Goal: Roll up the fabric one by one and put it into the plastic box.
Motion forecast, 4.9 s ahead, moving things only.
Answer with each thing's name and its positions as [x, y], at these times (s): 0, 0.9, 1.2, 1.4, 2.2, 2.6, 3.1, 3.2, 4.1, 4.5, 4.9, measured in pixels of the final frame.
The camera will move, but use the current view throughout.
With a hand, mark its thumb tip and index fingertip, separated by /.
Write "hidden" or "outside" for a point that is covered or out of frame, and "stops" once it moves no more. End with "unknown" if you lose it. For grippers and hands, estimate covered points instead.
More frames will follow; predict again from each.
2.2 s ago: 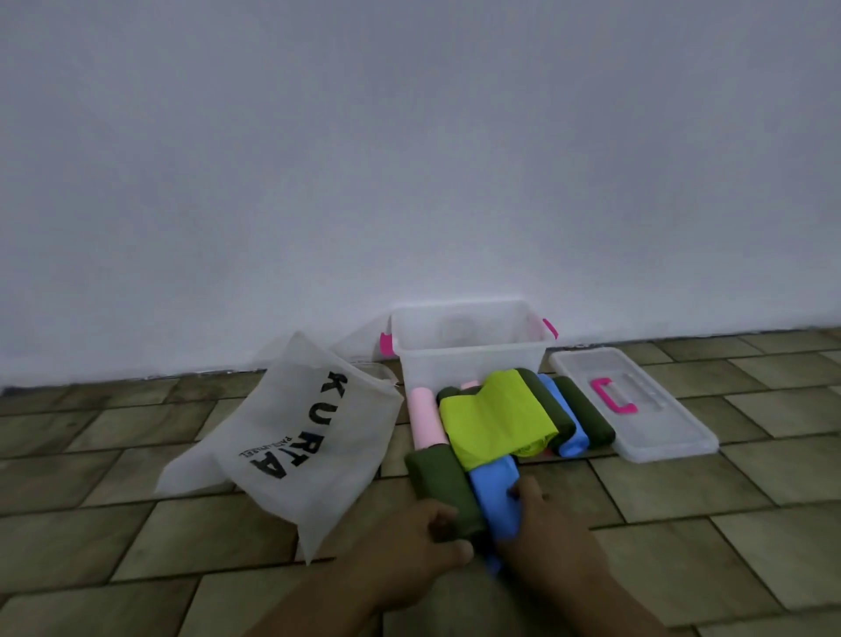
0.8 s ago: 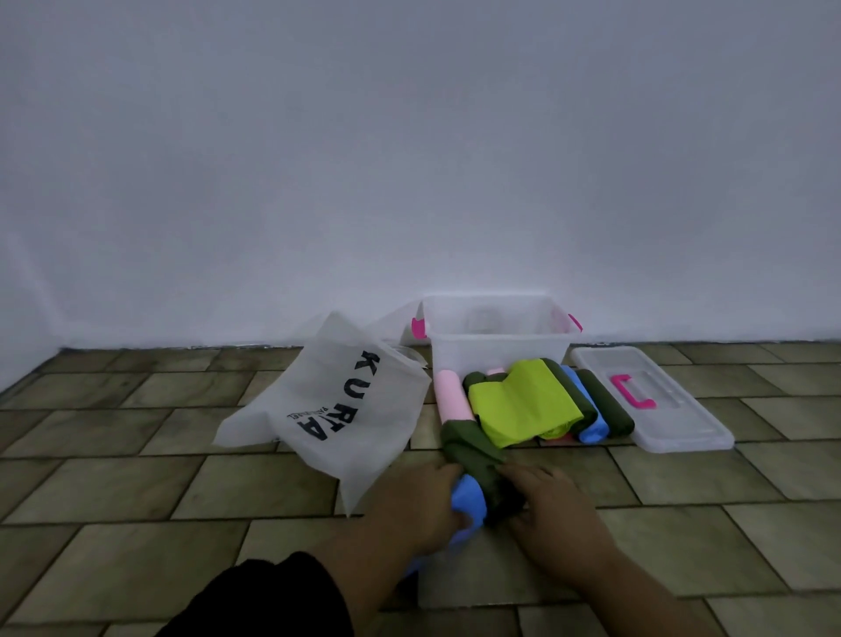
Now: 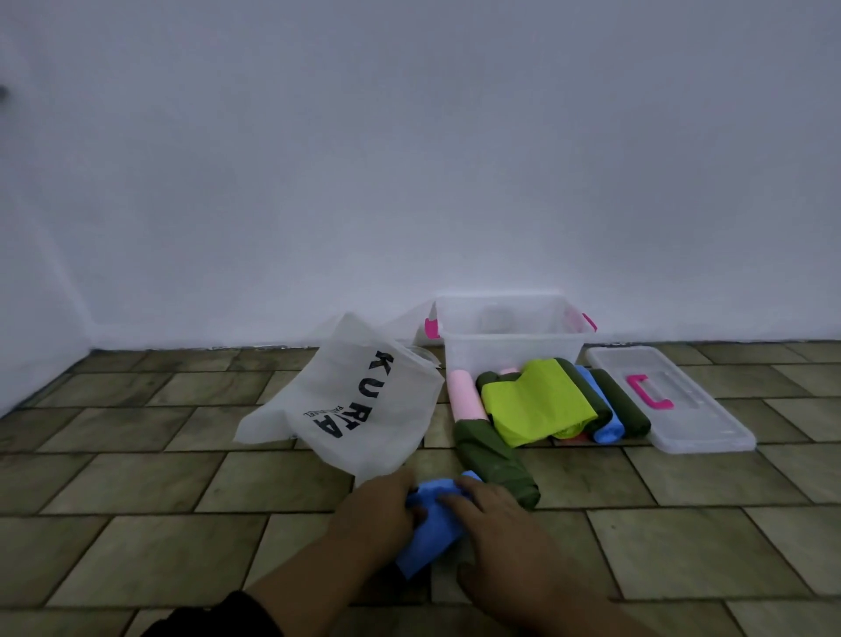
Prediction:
blue fabric roll: [435, 523] [457, 492] [432, 470] [429, 517] [459, 531] [460, 516] [465, 528] [466, 539] [467, 517] [462, 508] [463, 520]
dark green fabric roll: [495, 462] [495, 462] [495, 462] [495, 462] [495, 462] [495, 462] [495, 462] [531, 448] [569, 461] stops
left hand: [427, 499]/[421, 495] [449, 520]/[435, 493] [463, 489]/[454, 478] [407, 438]/[382, 398] [468, 505]/[466, 482] [446, 499]/[448, 483] [446, 520]/[442, 515] [443, 517]/[441, 512] [455, 497]/[465, 474] [438, 501]/[442, 494] [451, 497]/[468, 467]
right hand: [459, 551]/[435, 481] [458, 528]/[459, 480] [440, 515]/[448, 452] [451, 535]/[438, 490] [429, 565]/[466, 466] [426, 540]/[474, 455] [453, 536]/[449, 475] [459, 499]/[444, 461] [445, 552]/[468, 462] [432, 544]/[458, 468] [447, 571]/[459, 515]

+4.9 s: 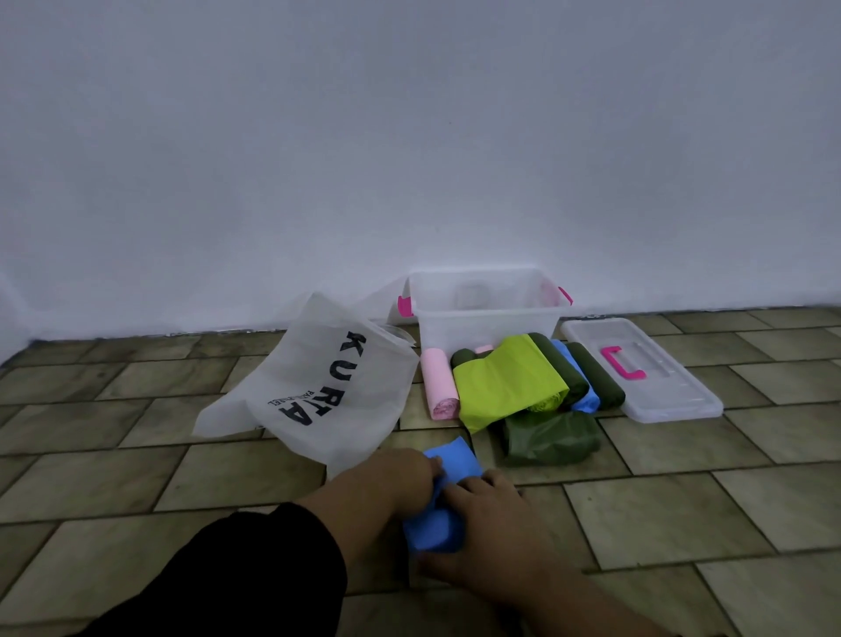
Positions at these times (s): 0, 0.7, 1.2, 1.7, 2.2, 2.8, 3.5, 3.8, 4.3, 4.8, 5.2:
blue fabric roll: [440, 502] [450, 507] [439, 493] [451, 502] [460, 393] [434, 300] [435, 310] stops
pink fabric roll: [439, 384] [439, 384] [439, 384] [439, 384] [439, 384] [439, 384] [439, 384] [439, 384] [441, 367] [424, 365] [409, 372]
left hand: [428, 480]/[445, 448] [447, 506]/[449, 473] [431, 455]/[415, 447] [447, 461]/[413, 440] [451, 341]/[422, 326] [446, 305]/[412, 288] [446, 305]/[411, 284] [447, 309]/[422, 283] [455, 359]/[429, 361] [427, 363]/[412, 365] [436, 379]/[444, 379]
right hand: [424, 557]/[436, 498] [459, 505]/[442, 479] [456, 505]/[453, 475] [452, 506]/[457, 504] [464, 394]/[458, 382] [441, 308]/[446, 306] [444, 316]/[451, 311] [448, 287]/[459, 293] [473, 363]/[464, 359] [464, 339]/[461, 344] [419, 406]/[413, 355]

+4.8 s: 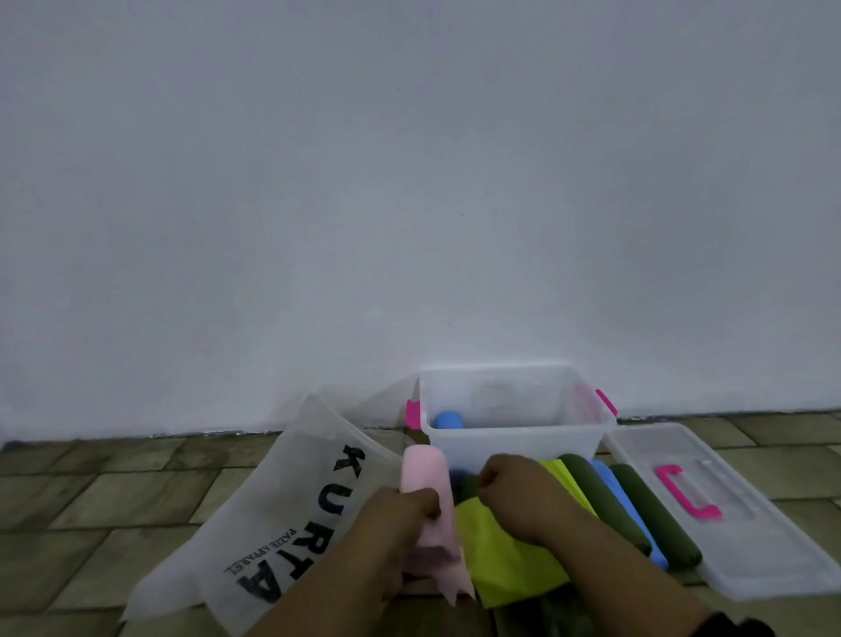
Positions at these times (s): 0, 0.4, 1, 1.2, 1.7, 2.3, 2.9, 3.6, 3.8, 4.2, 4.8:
pink fabric roll: [431, 510] [409, 536] outside outside outside outside outside [478, 618] [499, 451] [482, 412] [472, 424]
left hand: [436, 508]/[417, 505] [445, 545]/[456, 541] [371, 528]/[358, 508] outside outside outside outside [473, 541]/[449, 494] [441, 422]/[424, 411] [459, 418]/[416, 393] [462, 421]/[419, 392]
right hand: [483, 477]/[479, 478] [419, 604]/[415, 508] outside outside outside outside outside outside/[460, 604] [505, 470]/[499, 447] [492, 418]/[503, 409] [478, 432]/[484, 426]

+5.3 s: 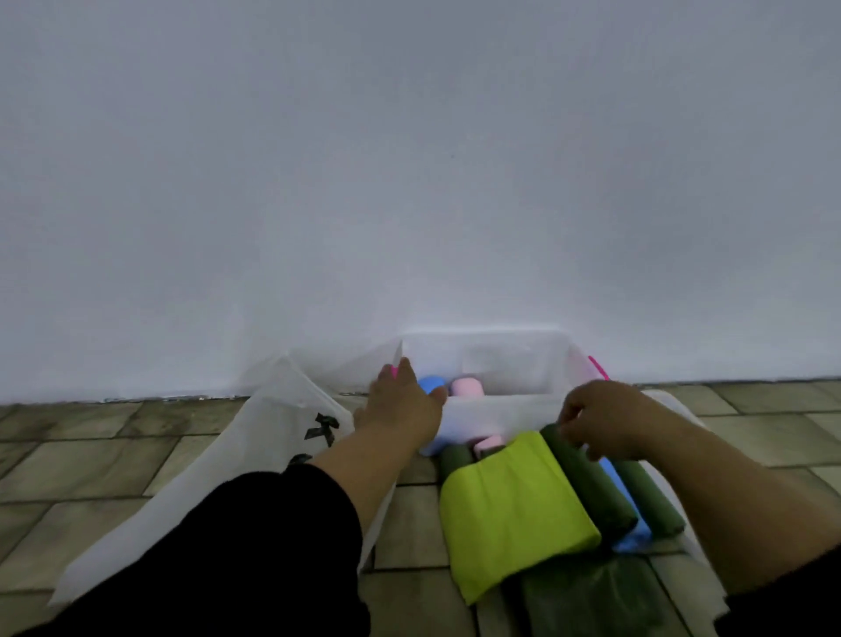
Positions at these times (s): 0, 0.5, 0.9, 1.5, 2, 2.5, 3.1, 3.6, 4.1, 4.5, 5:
lime green fabric roll: [515, 512] [497, 531] [439, 515] outside outside outside outside outside outside outside [472, 636]
left hand: [445, 384]/[401, 357] [503, 538]/[499, 543] [434, 455]/[449, 456] outside outside/[421, 600] outside/[424, 608] outside outside outside/[427, 602] outside/[386, 593] [457, 523]/[419, 484]
right hand: [558, 433]/[562, 438] [520, 512]/[537, 471] [464, 534]/[462, 467] outside outside outside outside outside outside outside outside/[462, 622]

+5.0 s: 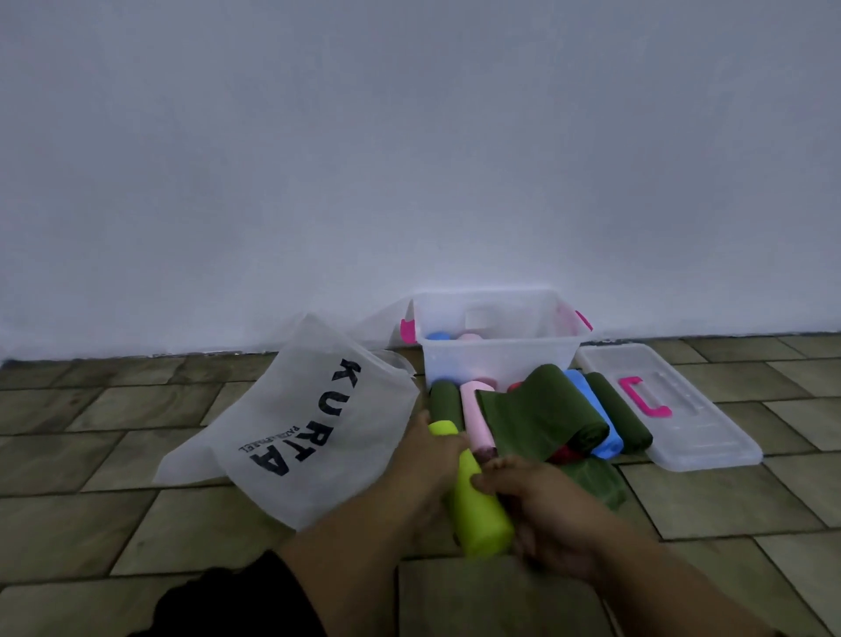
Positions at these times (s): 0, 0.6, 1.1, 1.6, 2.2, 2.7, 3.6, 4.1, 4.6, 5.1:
lime green fabric roll: [473, 495] [502, 328] [484, 336] [493, 334] stops
dark green fabric roll: [548, 414] [548, 414] [548, 414] [548, 414] [548, 414] [540, 418] [421, 510] [437, 498] [441, 525] [449, 548]
left hand: [461, 424]/[430, 402] [460, 332]/[414, 311] [457, 334]/[414, 312] [462, 328]/[420, 306] [470, 389]/[446, 338] [465, 388]/[447, 343] [422, 413]/[432, 405] [445, 511]/[441, 522] [446, 527]/[443, 520] [450, 582]/[441, 558]
right hand: [470, 494]/[465, 487] [512, 328]/[521, 326] [502, 354]/[504, 357] [558, 340]/[561, 324] [546, 368]/[568, 336] [564, 407]/[573, 388] [445, 546]/[428, 503] [397, 573]/[451, 474] [408, 610]/[435, 531] [474, 590]/[463, 545]

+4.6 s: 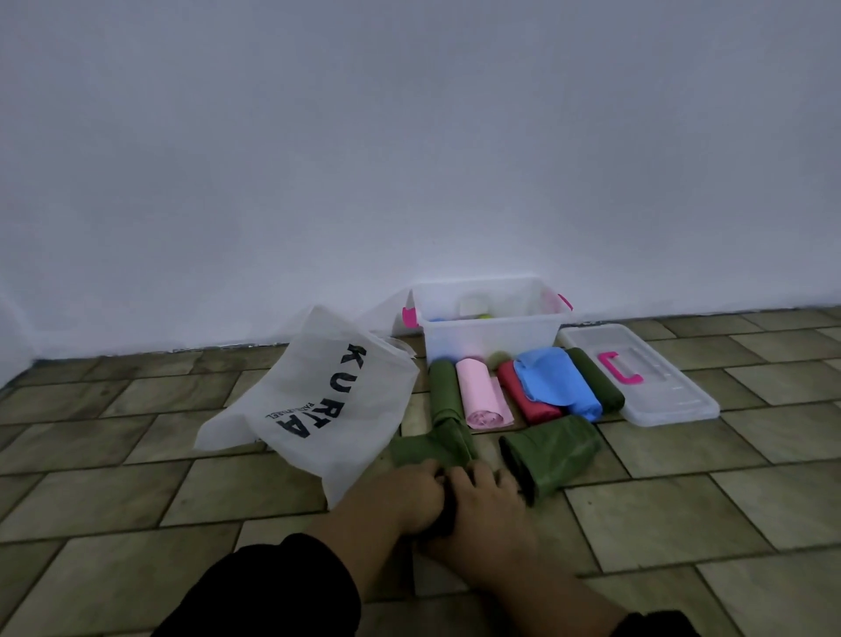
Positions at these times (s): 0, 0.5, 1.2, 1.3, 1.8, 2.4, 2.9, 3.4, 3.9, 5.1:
dark green fabric roll: [443, 473] [451, 489] [438, 489] [441, 489] [450, 517] [521, 302] [501, 317] stops
dark green fabric roll: [551, 454] [551, 454] [551, 454] [551, 454] [551, 454] [551, 454] [550, 458] [550, 462] [549, 465] [460, 486]
left hand: [448, 473]/[445, 472] [452, 513]/[444, 499] [425, 468]/[410, 441] [421, 474]/[385, 455] [458, 465]/[418, 440] [458, 310]/[421, 299] [457, 329]/[410, 303] [449, 318]/[409, 304] [480, 339]/[458, 310] [457, 445]/[450, 401]
right hand: [418, 535]/[439, 479] [472, 519]/[462, 487] [449, 508]/[453, 475] [450, 503]/[463, 478] [450, 505]/[461, 506] [528, 301]/[530, 294] [510, 320]/[515, 319] [499, 288]/[497, 283] [581, 434]/[543, 412] [481, 494]/[464, 450]

